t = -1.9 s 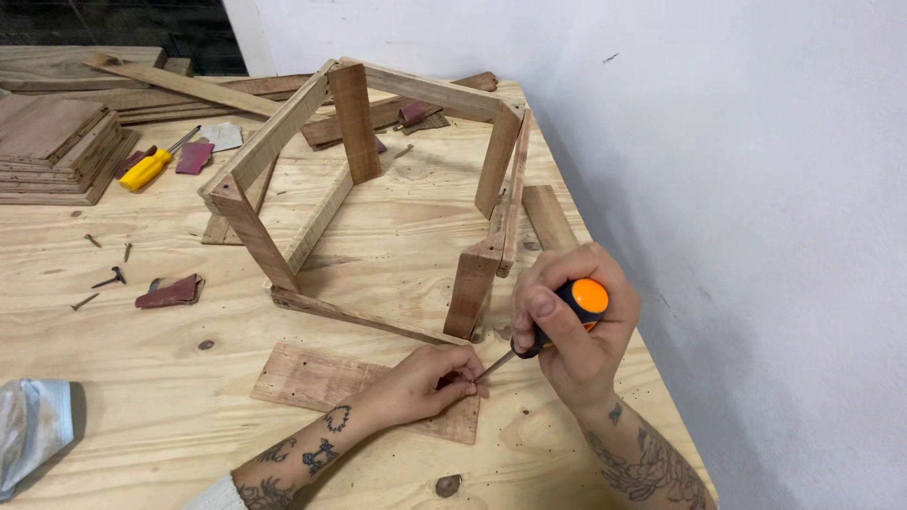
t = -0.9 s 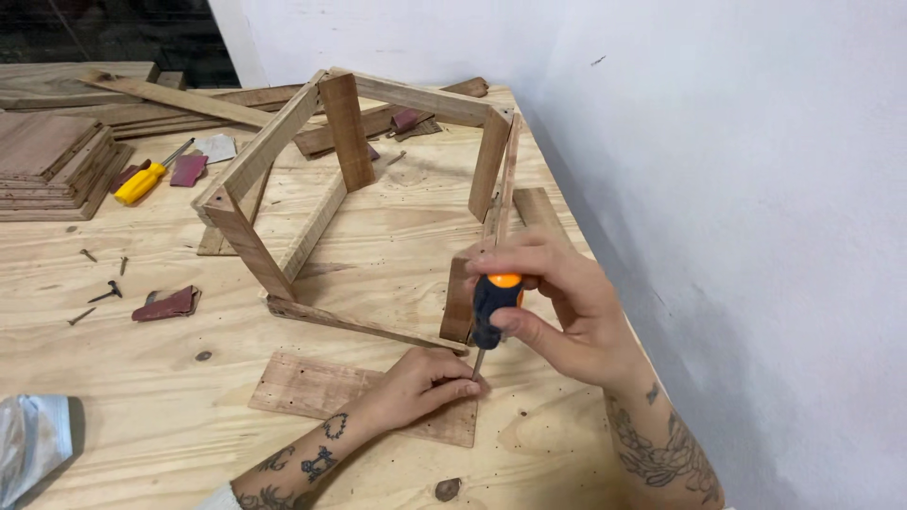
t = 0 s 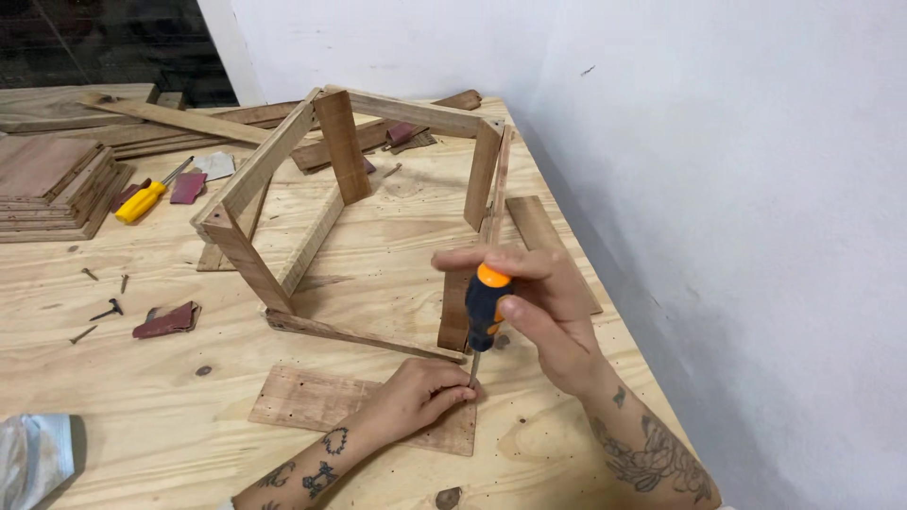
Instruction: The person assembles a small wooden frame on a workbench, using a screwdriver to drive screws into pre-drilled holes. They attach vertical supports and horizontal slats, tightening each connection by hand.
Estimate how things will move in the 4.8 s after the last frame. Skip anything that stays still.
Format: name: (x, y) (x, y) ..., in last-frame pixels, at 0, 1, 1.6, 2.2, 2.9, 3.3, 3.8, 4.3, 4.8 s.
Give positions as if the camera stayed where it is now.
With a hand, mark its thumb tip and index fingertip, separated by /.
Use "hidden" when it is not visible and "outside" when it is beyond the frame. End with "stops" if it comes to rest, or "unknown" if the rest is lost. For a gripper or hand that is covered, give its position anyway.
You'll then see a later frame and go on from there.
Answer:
navy and orange screwdriver: (480, 340) (486, 347) (483, 356) (497, 351) (478, 349) (494, 345) (464, 356) (462, 346) (548, 366)
wide pre-drilled wooden slat: (363, 409) (364, 409) (363, 411) (362, 412) (362, 413) (363, 411) (364, 412) (377, 394) (375, 393)
left hand: (476, 393)/(481, 397) (478, 399)/(485, 404) (477, 399)/(482, 407) (477, 401)/(476, 396) (474, 400)/(480, 401) (476, 400)/(483, 401) (472, 396)/(473, 403) (473, 435)/(483, 396) (448, 469)/(465, 401)
right hand: (509, 303)/(494, 275) (503, 321)/(500, 287) (493, 345)/(501, 301) (478, 292)/(501, 296) (446, 288)/(457, 312) (561, 327)/(537, 347) (432, 334)/(434, 352) (414, 327)/(426, 333) (607, 338)/(601, 341)

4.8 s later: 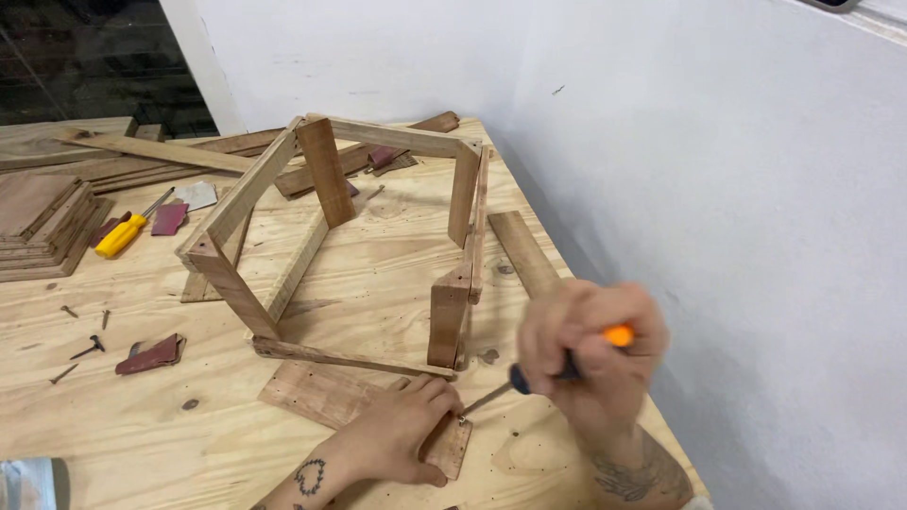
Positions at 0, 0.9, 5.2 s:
navy and orange screwdriver: (527, 375) (548, 299) hidden
wide pre-drilled wooden slat: (366, 415) (330, 439) (367, 459)
small metal screw: (461, 418) (443, 386) hidden
left hand: (442, 488)/(456, 417) (452, 456)/(431, 400) (410, 440)/(465, 354)
right hand: (580, 345)/(576, 349) (495, 272)/(515, 286) unknown

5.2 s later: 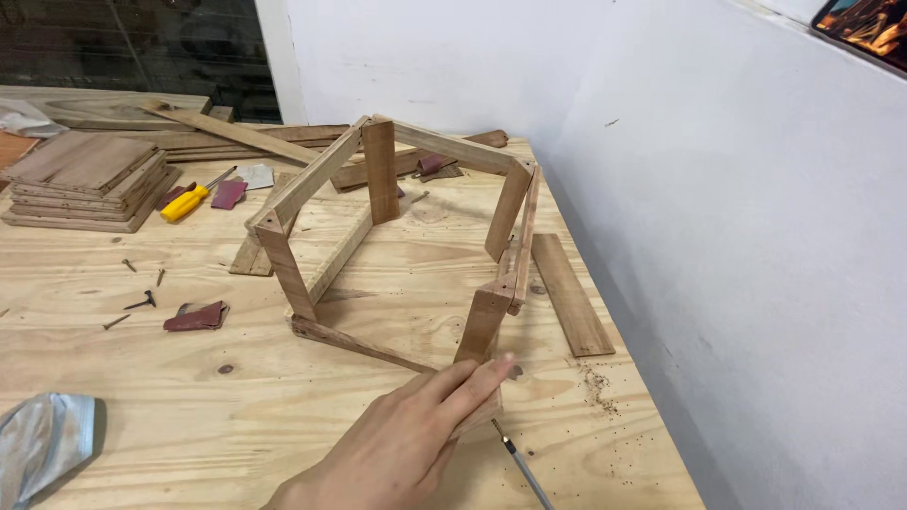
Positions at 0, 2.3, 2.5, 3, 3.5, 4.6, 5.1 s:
navy and orange screwdriver: hidden (608, 472) (617, 419) (566, 299) (533, 293) (542, 293) (572, 314)
wide pre-drilled wooden slat: (397, 446) (362, 364) (362, 345) (369, 312) (373, 292) (378, 309) (377, 278)
small metal screw: hidden (489, 347) (491, 343) (493, 333) (492, 327) (493, 331) (506, 343)
left hand: (438, 436)/(504, 360) (433, 345)/(485, 308) (449, 324)/(464, 314) (451, 305)/(461, 306) (456, 298)/(468, 294) (472, 323)/(473, 336) (487, 330)/(476, 366)

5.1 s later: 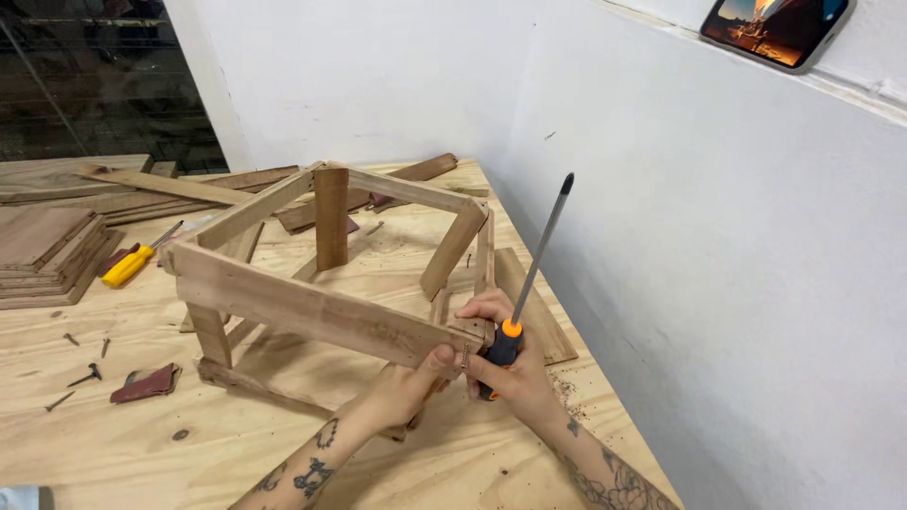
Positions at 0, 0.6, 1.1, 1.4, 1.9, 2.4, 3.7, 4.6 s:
navy and orange screwdriver: (514, 320) (544, 299) (550, 338) (566, 218) (431, 107) (471, 191) (558, 281) (675, 231)
wide pre-drilled wooden slat: (326, 312) (390, 198) (429, 239) (424, 242) (442, 243) (431, 243) (449, 250) (455, 249)
wooden frame assembly: (340, 300) (304, 261) (345, 312) (343, 312) (355, 304) (358, 311) (357, 334) (359, 328)
small metal screw: (461, 357) (482, 287) (488, 320) (484, 341) (501, 344) (485, 323) (486, 326) (496, 328)
left hand: (442, 347)/(440, 384) (470, 276)/(425, 363) (480, 314)/(399, 403) (471, 339)/(406, 425) (487, 342)/(420, 420) (474, 324)/(404, 409) (452, 375)/(465, 283) (447, 367)/(462, 293)
right hand: (454, 356)/(458, 321) (480, 330)/(496, 261) (482, 383)/(505, 284) (503, 232)/(500, 215) (435, 210)/(431, 188) (450, 224)/(445, 208) (492, 302)/(471, 305) (630, 269)/(609, 246)

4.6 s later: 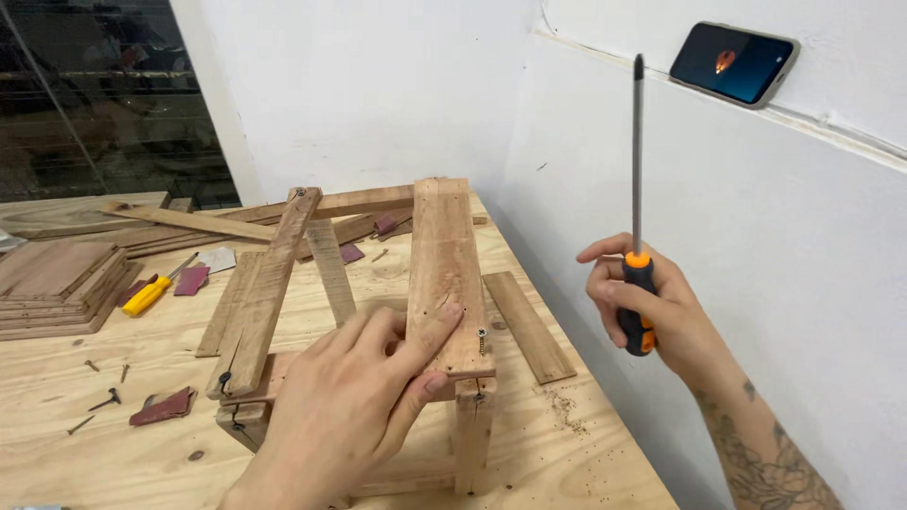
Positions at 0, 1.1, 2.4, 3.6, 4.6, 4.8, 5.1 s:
navy and orange screwdriver: (638, 252) (702, 104) (487, 127) (479, 139) (458, 145) (464, 140) (455, 154)
small metal screw: (483, 340) (487, 333) (477, 348) (501, 360) stops
left hand: (440, 375)/(453, 310) (442, 376)/(474, 320) (442, 381)/(473, 322) (407, 404)/(497, 314) (411, 356)/(443, 298) (414, 355)/(441, 301) (402, 368)/(431, 299)
right hand: (601, 286)/(584, 267) outside outside outside outside outside outside

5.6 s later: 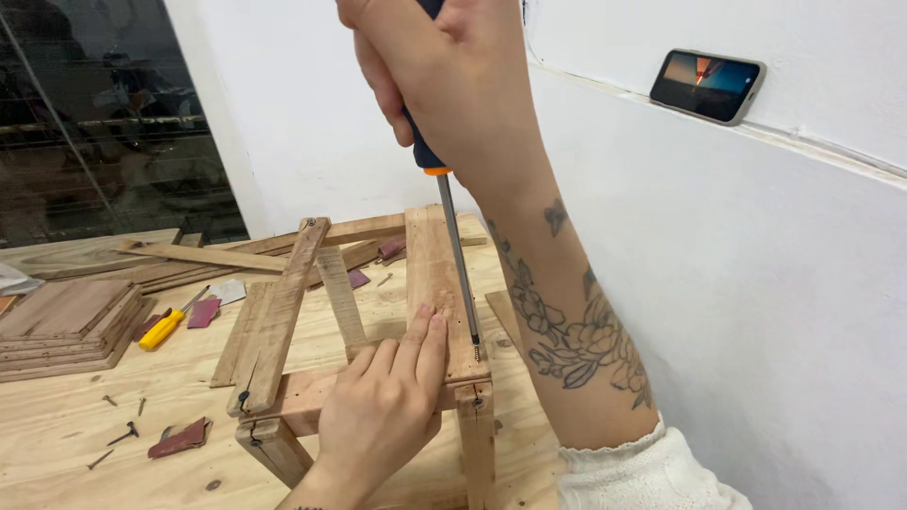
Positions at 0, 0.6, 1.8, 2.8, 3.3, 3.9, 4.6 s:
navy and orange screwdriver: (439, 173) (469, 180) (445, 157) (421, 167) (426, 181) (436, 163) (464, 159)
small metal screw: (476, 350) (470, 352) (458, 349) (450, 353) (430, 361) (447, 355) (456, 353)
left hand: (419, 379)/(436, 316) (406, 374)/(434, 315) (416, 361)/(433, 317) stops
right hand: (351, 0)/(392, 63) outside outside/(399, 3) outside/(361, 9) outside/(293, 7) outside/(391, 8) outside/(433, 12)

